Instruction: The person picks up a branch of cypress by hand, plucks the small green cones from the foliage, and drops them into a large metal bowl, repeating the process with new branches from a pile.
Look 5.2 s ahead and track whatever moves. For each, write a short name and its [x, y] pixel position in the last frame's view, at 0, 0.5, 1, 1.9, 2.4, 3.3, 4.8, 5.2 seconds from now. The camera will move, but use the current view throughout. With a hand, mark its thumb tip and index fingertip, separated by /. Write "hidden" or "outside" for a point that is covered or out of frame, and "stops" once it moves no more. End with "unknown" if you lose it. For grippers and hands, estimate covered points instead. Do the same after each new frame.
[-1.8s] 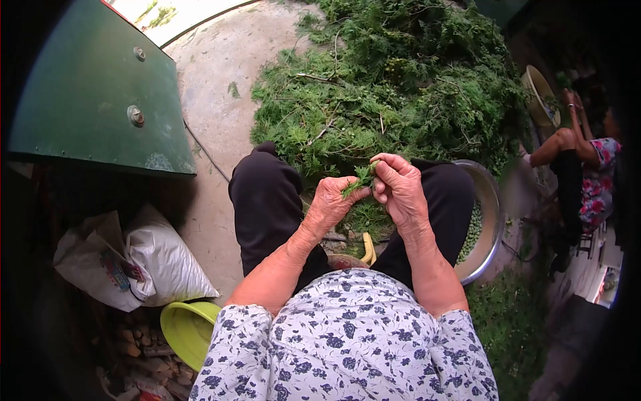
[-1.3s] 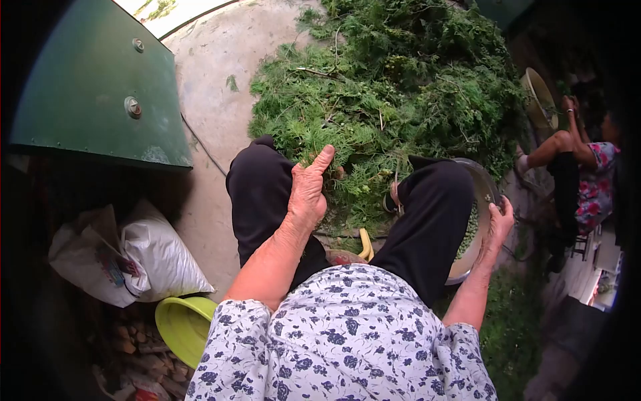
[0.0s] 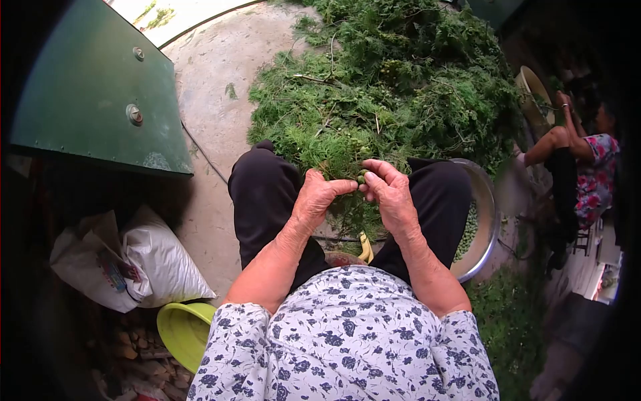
leafy cypress sprig: [339, 168] [341, 171] [339, 168] [345, 172] [357, 164] [266, 145] hidden hidden
left hand: [354, 185]/[356, 173] [355, 186]/[358, 175] [350, 175]/[349, 164] [361, 190]/[362, 176] [382, 188]/[385, 171] [212, 120]/[226, 120] [226, 56]/[227, 55] [241, 48]/[244, 48]
right hand: [366, 175]/[363, 165] [364, 176]/[361, 175] [380, 155]/[368, 155] [368, 161]/[367, 161] [395, 147]/[390, 149] [487, 211]/[490, 205] outside [383, 142]/[380, 143]

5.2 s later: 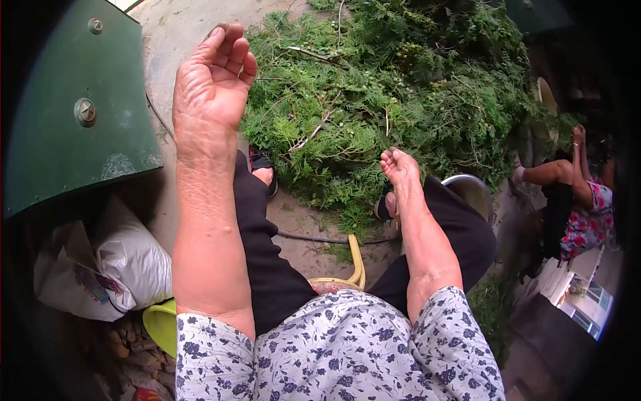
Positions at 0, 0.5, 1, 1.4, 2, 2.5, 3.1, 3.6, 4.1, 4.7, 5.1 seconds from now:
yellow-green cypress sprig with cones: [383, 100] [385, 87] [394, 6] outside [457, 7] [497, 29] [482, 25] [513, 27] [520, 34] [534, 39] [530, 38]
left hand: [217, 31]/[223, 29] [279, 23]/[282, 20] [319, 17]/[339, 51] [358, 47]/[353, 37] [388, 60]/[384, 48] [402, 66]/[401, 59] [381, 47]/[394, 65] [422, 77]/[412, 56] [420, 75]/[414, 65] [418, 76]/[415, 70] [422, 76]/[418, 69]
right hand: [395, 150]/[390, 148] [391, 119]/[388, 120] [387, 101]/[377, 98] [416, 85]/[407, 74] [421, 70]/[411, 60] [415, 70]/[407, 65] [430, 63]/[413, 76] [414, 69]/[411, 68] [424, 72]/[414, 59] [434, 72]/[427, 67] [433, 66]/[423, 61]

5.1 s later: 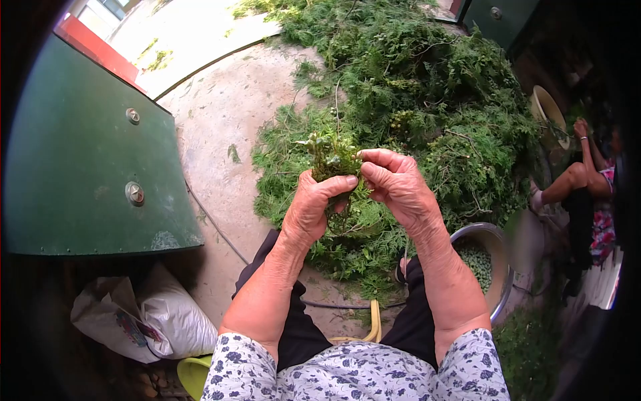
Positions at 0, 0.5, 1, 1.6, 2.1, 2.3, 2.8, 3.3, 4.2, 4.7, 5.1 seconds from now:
yellow-green cypress sprig with cones: [335, 164] [329, 161] [332, 166] [341, 165] [336, 162] [339, 164] [335, 171] [331, 173] [330, 165] [342, 175] [343, 179]
left hand: [354, 177]/[353, 170] [348, 171]/[344, 166] [354, 175]/[353, 163] [362, 181]/[360, 168] [350, 174]/[350, 166] [354, 176]/[353, 169] [358, 184]/[358, 179] [356, 180]/[356, 176] [350, 173]/[349, 171] [360, 183]/[360, 182] [351, 176]/[355, 179]
right hand: [363, 164]/[360, 160] [365, 168]/[361, 158] [365, 170]/[357, 157] [375, 161]/[368, 169] [401, 143]/[390, 149] [375, 161]/[369, 155] [359, 168]/[364, 162] [371, 154]/[368, 165] [406, 144]/[397, 144] [363, 166]/[360, 160] [381, 156]/[375, 161]

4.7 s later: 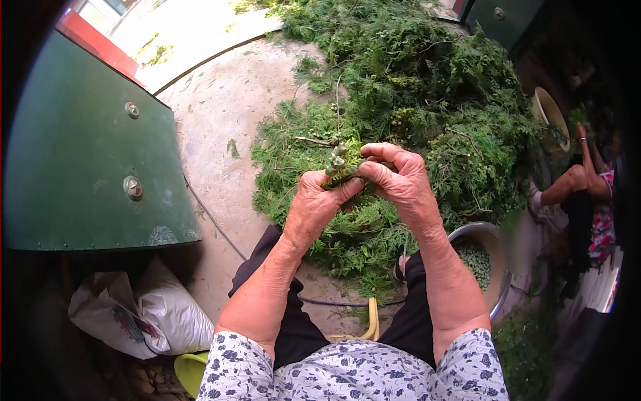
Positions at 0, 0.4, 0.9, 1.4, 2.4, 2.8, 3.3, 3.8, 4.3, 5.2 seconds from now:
yellow-green cypress sprig with cones: [344, 170] [345, 175] [351, 176] [346, 180] [342, 178] [340, 179] [333, 175] [314, 167] [263, 165] [332, 308]
left hand: [361, 179]/[362, 178] [353, 172]/[357, 175] [359, 180]/[358, 181] [355, 180]/[358, 176] [352, 177]/[353, 170] [353, 176]/[353, 171] [341, 169]/[342, 163] [325, 160]/[326, 163] [255, 150]/[269, 159] [335, 318]/[336, 295]
right hand: [365, 162]/[361, 156] [384, 152]/[377, 157] [386, 151]/[380, 150] [380, 160]/[363, 154] [389, 148]/[370, 158] [374, 161]/[368, 162] [367, 171]/[358, 160] [394, 151]/[389, 147] [423, 181]/[416, 176] [485, 301]/[491, 290]

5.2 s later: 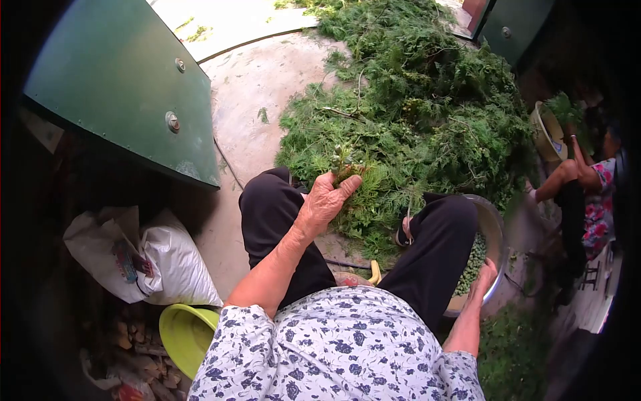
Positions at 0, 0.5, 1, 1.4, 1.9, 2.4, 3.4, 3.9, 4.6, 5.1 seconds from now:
yellow-green cypress sprig with cones: [356, 176] [370, 217] [367, 221] [367, 224] [363, 223] [362, 221] [369, 226] [369, 227] [360, 213] [340, 212]
left hand: [360, 177]/[358, 172] [373, 227]/[369, 223] [363, 223]/[365, 220] [364, 234]/[365, 233] [359, 234]/[358, 235] [364, 238]/[366, 236] [372, 238]/[372, 241] [374, 239]/[373, 241] [366, 229]/[364, 232] [316, 189]/[323, 196]
right hand: [483, 266]/[489, 257] [383, 211]/[383, 205] [377, 217]/[376, 213] [379, 223]/[379, 215] [396, 204]/[389, 202] [354, 229]/[371, 214] [382, 204]/[378, 219] [378, 202]/[376, 216] [373, 214]/[372, 214] [503, 228]/[504, 222]

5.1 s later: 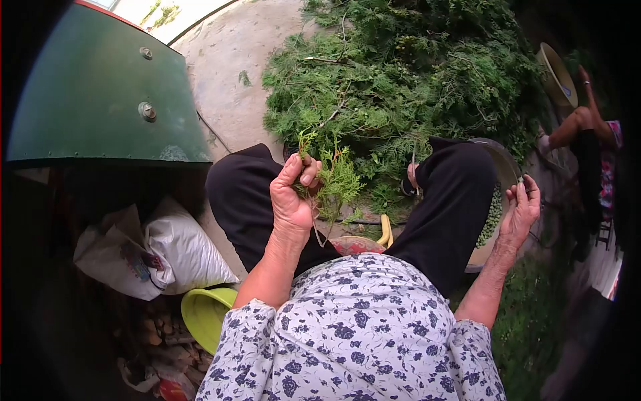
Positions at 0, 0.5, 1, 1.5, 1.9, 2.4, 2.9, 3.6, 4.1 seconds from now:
yellow-green cypress sprig with cones: [329, 178] [322, 170] [313, 147] [330, 145] [309, 53] hidden hidden hidden hidden
forked woody cypress branch: [342, 103] [342, 103] [342, 103] [342, 103] [342, 103] [336, 110] [357, 93] [385, 52] [376, 47]
left hand: [296, 155]/[306, 162] [282, 145]/[293, 148] [287, 118]/[288, 122] [238, 61]/[240, 61] [236, 48]/[239, 47] [237, 40]/[243, 39] [243, 37]/[248, 36] [248, 34]/[252, 33] [251, 43]/[254, 41]
right hand: [524, 183]/[525, 176] [516, 214]/[522, 210] [343, 194]/[348, 162] [379, 143]/[379, 143] [350, 35]/[349, 37] [331, 113]/[328, 105] [345, 140]/[348, 133] [409, 63]/[403, 65] [420, 62]/[401, 58]

